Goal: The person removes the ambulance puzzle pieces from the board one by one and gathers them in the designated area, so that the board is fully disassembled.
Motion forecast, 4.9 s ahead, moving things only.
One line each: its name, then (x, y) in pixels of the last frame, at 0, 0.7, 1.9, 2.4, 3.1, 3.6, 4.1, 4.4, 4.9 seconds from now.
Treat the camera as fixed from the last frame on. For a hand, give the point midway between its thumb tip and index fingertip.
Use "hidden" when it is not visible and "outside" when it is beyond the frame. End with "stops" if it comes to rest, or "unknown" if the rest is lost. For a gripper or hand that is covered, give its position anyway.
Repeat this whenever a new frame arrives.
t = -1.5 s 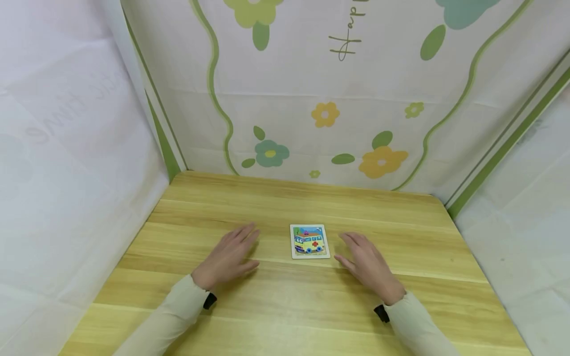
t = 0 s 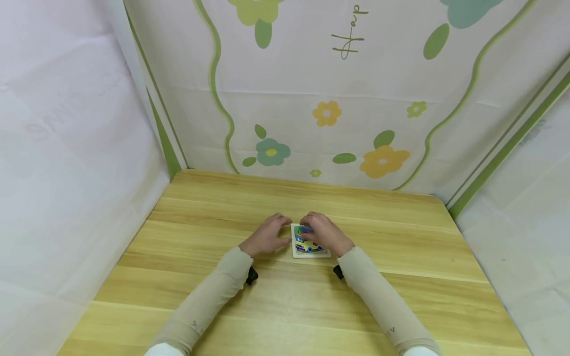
green tree corner puzzle piece: (297, 231) (298, 230) (299, 231) (298, 231) (298, 231) (298, 229) (320, 227) (340, 226) (341, 230)
right hand: (300, 234) (299, 233) (302, 232) (302, 232) (299, 228) (301, 226) (324, 223) (344, 222) (345, 226)

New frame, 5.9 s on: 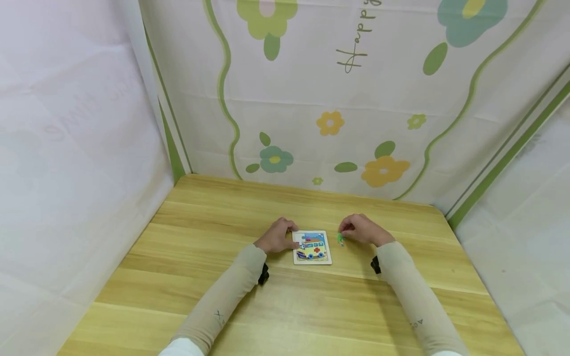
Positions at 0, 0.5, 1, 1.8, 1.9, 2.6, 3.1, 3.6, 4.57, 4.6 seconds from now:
left hand: (299, 240) (299, 241) (299, 240) (300, 239) (301, 240) (310, 241) stops
right hand: (342, 235) (326, 236) (314, 240) stops

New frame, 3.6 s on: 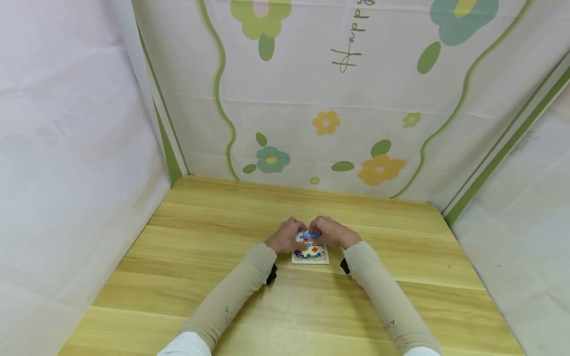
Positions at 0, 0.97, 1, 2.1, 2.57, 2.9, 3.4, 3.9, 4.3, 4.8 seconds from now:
blue and red puzzle piece: (308, 236) (307, 236) (307, 236) (310, 236) (317, 236) (330, 236) (353, 239) stops
right hand: (312, 241) (311, 238) (311, 238) (314, 235) (322, 235) (335, 235) (359, 239) stops

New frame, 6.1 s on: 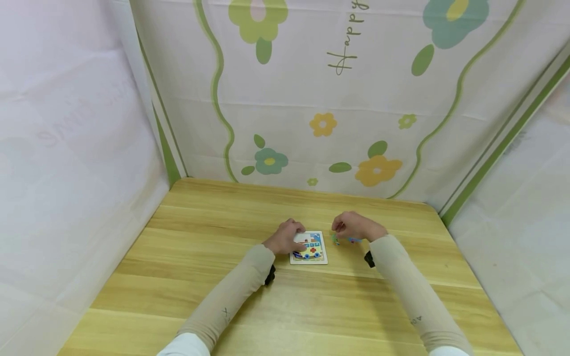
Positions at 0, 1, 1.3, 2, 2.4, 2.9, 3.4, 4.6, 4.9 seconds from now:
blue sky corner puzzle piece: (316, 237) (316, 237) (316, 237) (317, 238) (317, 238) (317, 238) (317, 237) (323, 237) (334, 238)
right hand: (335, 236) (319, 240) (319, 241) (319, 242) (320, 242) (319, 242) (319, 238) (325, 235) (336, 236)

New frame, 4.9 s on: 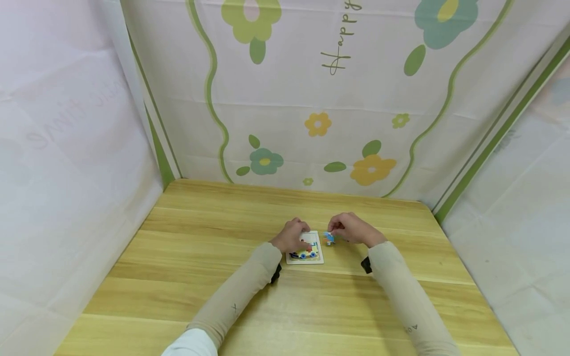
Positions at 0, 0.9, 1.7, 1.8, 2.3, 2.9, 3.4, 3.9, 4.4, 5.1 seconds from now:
blue sky corner puzzle piece: (330, 237) (367, 235) (367, 239) stops
left hand: (311, 241) (311, 241) (312, 241) (312, 241) (309, 239) (290, 244) (291, 249) stops
right hand: (332, 235) (370, 233) (369, 237) (369, 237) (366, 235) (322, 236) (297, 246) stops

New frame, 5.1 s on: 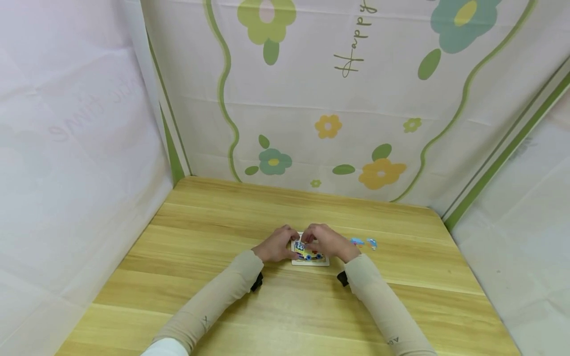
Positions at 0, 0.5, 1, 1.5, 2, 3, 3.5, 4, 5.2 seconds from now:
ambulance windshield puzzle piece: (300, 245) (300, 245) (306, 239) (337, 240) (345, 252) stops
right hand: (303, 248) (302, 248) (310, 240) (341, 242) (350, 253) (347, 253) (345, 252) (331, 245) (313, 247)

